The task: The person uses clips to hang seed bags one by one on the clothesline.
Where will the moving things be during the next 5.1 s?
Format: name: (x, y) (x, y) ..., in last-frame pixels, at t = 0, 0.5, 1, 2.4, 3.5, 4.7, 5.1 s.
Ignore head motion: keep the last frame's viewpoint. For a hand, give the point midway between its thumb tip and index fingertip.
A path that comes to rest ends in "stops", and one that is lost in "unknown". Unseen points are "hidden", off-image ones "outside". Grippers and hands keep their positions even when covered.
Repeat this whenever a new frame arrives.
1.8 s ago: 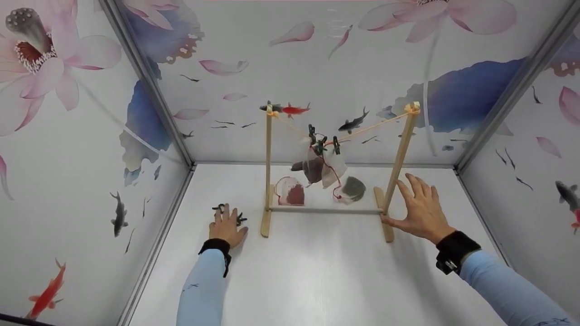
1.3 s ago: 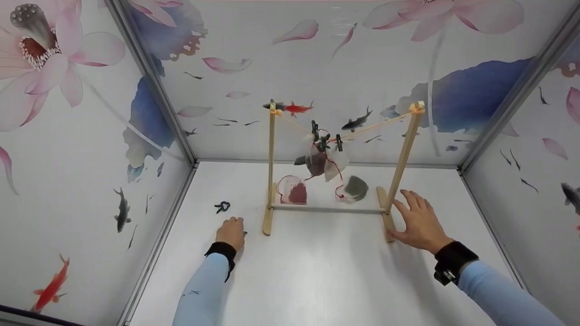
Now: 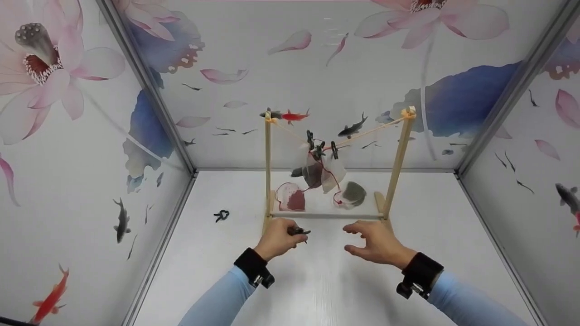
dark green clip: (298, 232) (322, 233) (340, 229) (353, 247) (366, 220) (367, 229) (365, 230)
mesh bag of red seeds: (291, 197) (291, 197) (291, 197) (299, 201) (314, 218) (304, 256) (309, 262)
left hand: (309, 238) (333, 236) (316, 220) (300, 217) (318, 202) (297, 247) (318, 248)
right hand: (348, 237) (335, 238) (349, 230) (362, 246) (379, 222) (381, 230) (378, 231)

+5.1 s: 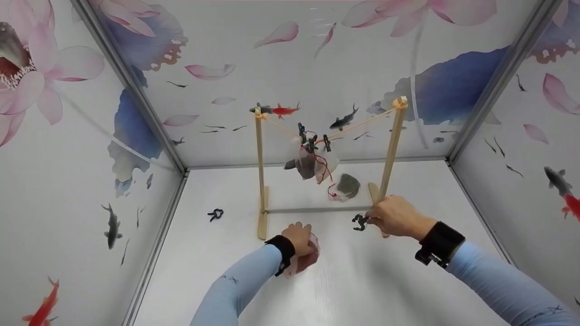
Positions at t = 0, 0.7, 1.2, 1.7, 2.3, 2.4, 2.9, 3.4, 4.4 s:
dark green clip: (361, 222) (362, 208) (361, 150) (355, 125) (339, 128) (338, 128) (339, 134) stops
mesh bag of red seeds: (306, 256) (333, 232) (341, 180) (341, 169) (335, 160) stops
left hand: (315, 241) (341, 218) (345, 159) (346, 145) (337, 132) (336, 132) (328, 140) (260, 157) (238, 222)
right hand: (374, 222) (375, 206) (378, 152) (372, 127) (352, 131) (350, 133) (352, 138) (378, 157) (393, 203)

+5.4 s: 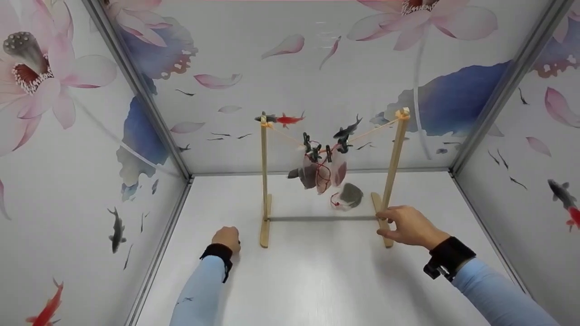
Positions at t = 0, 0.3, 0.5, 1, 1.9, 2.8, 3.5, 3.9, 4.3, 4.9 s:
dark green clip: (238, 243) (261, 242) (281, 231) (333, 231) (338, 230) (317, 232) (318, 235) (313, 237) (311, 238) (309, 234)
left hand: (242, 242) (266, 235) (286, 231) (333, 231) (345, 231) (324, 238) (324, 243) stops
right hand: (381, 225) (376, 232) (371, 235) (350, 235) (354, 235) (349, 213) (338, 214) (337, 215) (341, 201) (348, 195)

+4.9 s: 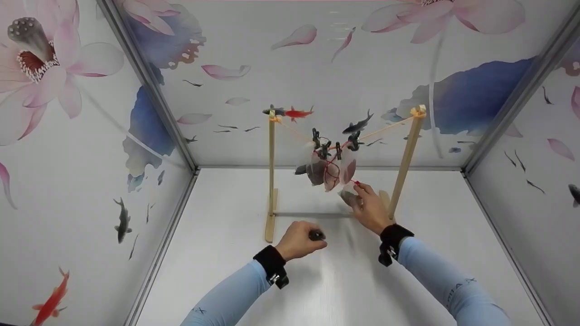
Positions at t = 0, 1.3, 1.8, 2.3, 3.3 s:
dark green clip: (317, 235) (316, 241) (316, 219) (337, 196) hidden
mesh bag of green seeds: (351, 195) (357, 208) (365, 199) (374, 181) hidden
left hand: (328, 242) (314, 242) (314, 221) (331, 205) unknown
right hand: (356, 193) (363, 206) (374, 195) (383, 174) unknown

